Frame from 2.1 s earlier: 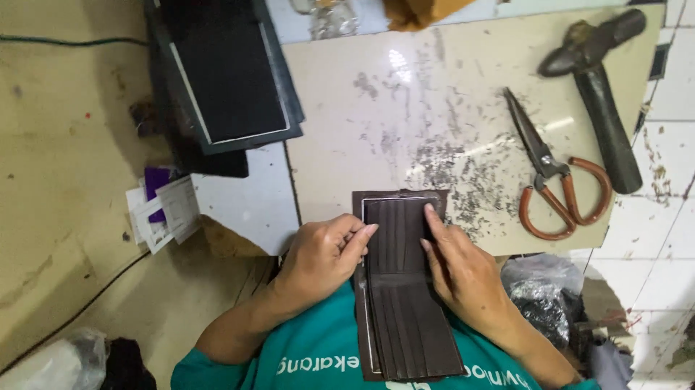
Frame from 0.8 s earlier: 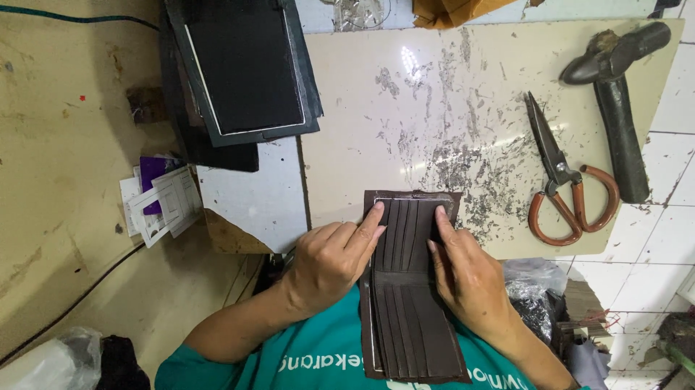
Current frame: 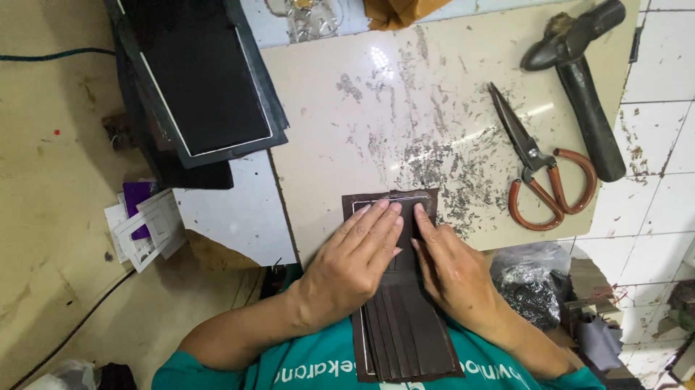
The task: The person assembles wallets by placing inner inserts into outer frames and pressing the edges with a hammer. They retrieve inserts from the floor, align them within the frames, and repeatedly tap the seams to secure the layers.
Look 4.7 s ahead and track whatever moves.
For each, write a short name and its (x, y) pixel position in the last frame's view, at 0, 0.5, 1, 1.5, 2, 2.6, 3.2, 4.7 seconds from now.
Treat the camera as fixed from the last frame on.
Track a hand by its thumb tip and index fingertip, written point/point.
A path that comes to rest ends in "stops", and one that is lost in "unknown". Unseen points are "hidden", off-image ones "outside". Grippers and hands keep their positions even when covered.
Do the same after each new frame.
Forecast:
dark brown leather wallet: (400, 284) (394, 274) (394, 264) (387, 265) (386, 271) stops
black-handled hammer: (581, 89) (581, 89) (581, 89) (581, 89) (581, 89) (587, 70) (445, 251) (438, 168)
left hand: (396, 249)/(398, 218) (404, 241)/(403, 208) (406, 247)/(406, 203) (401, 246)/(406, 207) (401, 253)/(402, 212) (394, 256)/(399, 213) (392, 254)/(401, 210) (398, 248)/(398, 218)
right hand: (419, 245)/(418, 206) (412, 226)/(407, 190) (430, 277)/(434, 253) (433, 272)/(413, 250) (433, 256)/(410, 223) (583, 107)/(606, 72) (470, 287)/(459, 266) (443, 220)/(436, 187)

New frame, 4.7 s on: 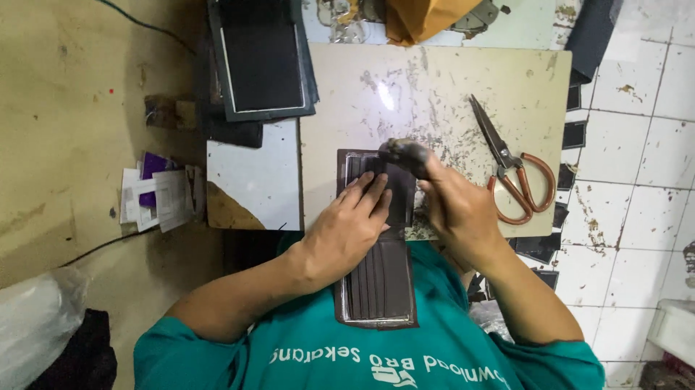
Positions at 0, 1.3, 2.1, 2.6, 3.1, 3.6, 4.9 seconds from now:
dark brown leather wallet: (377, 241) (375, 238) (379, 237) (376, 239) (378, 239) (383, 237) (394, 221)
black-handled hammer: (421, 168) (385, 159) (390, 162) (403, 166) (426, 161) (424, 169) (528, 120)
left hand: (388, 221)/(390, 191) (386, 221)/(387, 193) (384, 221)/(387, 192) (384, 221)/(388, 192) (387, 221)/(392, 190) (392, 221)/(395, 190) (364, 251)/(333, 261)
right hand: (427, 182)/(422, 150) (382, 175)/(375, 143) (395, 177)/(384, 145) (410, 177)/(404, 145) (436, 179)/(434, 145) (442, 185)/(439, 155) (546, 138)/(565, 110)

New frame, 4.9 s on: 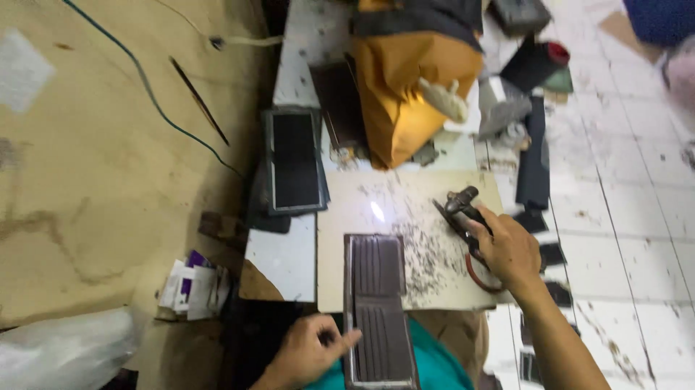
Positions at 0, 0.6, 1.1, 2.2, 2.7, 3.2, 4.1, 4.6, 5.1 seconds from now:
dark brown leather wallet: (378, 307) (360, 290) (388, 292) (384, 253) (374, 253) (369, 253) (383, 311) stops
black-handled hammer: (474, 222) (463, 209) (477, 229) stops
left hand: (356, 336)/(330, 351) (327, 327)/(329, 318) (403, 242)/(412, 215) (384, 240)/(388, 216) (339, 330)/(350, 290) (357, 313)/(362, 305) (359, 279)/(356, 281) stops
right hand: (474, 227)/(480, 208) (462, 221)/(468, 201) (445, 246)/(445, 231) (398, 259)/(392, 251) (403, 270)/(396, 265) (396, 262)/(394, 260) (399, 290)/(408, 261) (396, 289)/(403, 263) (396, 288)/(402, 262)

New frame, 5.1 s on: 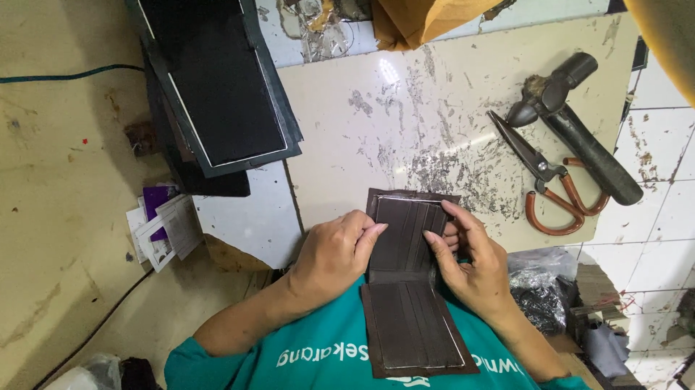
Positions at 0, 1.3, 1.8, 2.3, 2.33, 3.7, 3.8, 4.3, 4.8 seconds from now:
left hand: (379, 226)/(370, 232) (385, 223)/(377, 231) (387, 225)/(379, 231) (389, 227)/(373, 235) (388, 227)/(373, 235) (368, 303)/(372, 305) (368, 306)/(371, 308) (352, 303)/(359, 301) (384, 270)/(386, 222)
right hand: (432, 236)/(446, 201) (440, 235)/(454, 209) (442, 233)/(455, 205) (439, 229)/(445, 209) (436, 228)/(443, 207) (384, 263)/(390, 209) (385, 262)/(389, 209) (382, 257)/(389, 210) (421, 240)/(428, 199)

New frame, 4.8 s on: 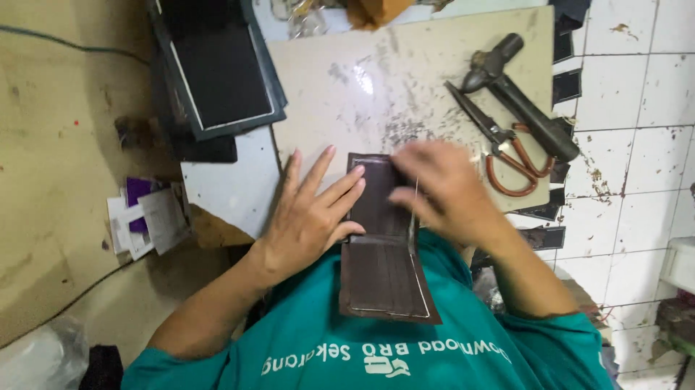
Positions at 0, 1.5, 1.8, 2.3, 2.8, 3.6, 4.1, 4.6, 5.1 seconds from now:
black-handled hammer: (521, 103) (462, 178) (457, 172) (439, 170) (406, 175) (400, 212) (391, 224) (389, 241) (391, 233)
left hand: (362, 230)/(361, 182) (365, 227)/(365, 175) (366, 226)/(366, 173) (368, 226)/(369, 176) (368, 227)/(362, 191) (337, 258)/(353, 245) (354, 264)/(366, 261) stops
right hand: (393, 197)/(395, 154) (452, 176)/(446, 157) (450, 170)/(442, 148) (429, 175)/(420, 169) (391, 175)/(384, 148) (383, 212)/(378, 189) (373, 227)/(365, 204) (375, 244)/(365, 221) (378, 238)/(367, 211)

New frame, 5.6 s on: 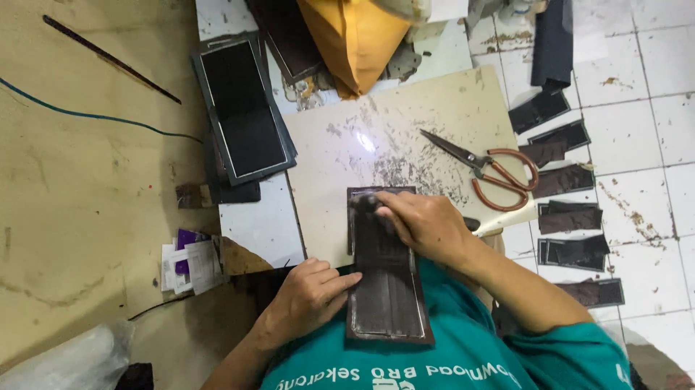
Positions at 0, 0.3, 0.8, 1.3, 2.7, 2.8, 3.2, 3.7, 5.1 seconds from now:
dark brown leather wallet: (387, 266) (389, 267) (391, 258) (401, 235) (411, 217) (409, 214) (405, 218) (404, 218) (411, 207)
black-handled hammer: (397, 210) (431, 183) (465, 120) (491, 120) stops
left hand: (344, 292)/(356, 276) (333, 271)/(346, 248) (389, 224)/(394, 185) (380, 199)/(377, 184) (434, 285)/(397, 188) (432, 285)/(393, 188) (429, 293)/(390, 191) (447, 297)/(396, 194) (445, 272)/(396, 179)
right hand: (384, 209)/(379, 193) (412, 175)/(408, 159) (454, 116)/(459, 106) (470, 151)/(449, 139) (415, 257)/(424, 181) (408, 255)/(420, 179) (417, 258)/(412, 185) (405, 264)/(408, 187) (402, 246)/(411, 175)

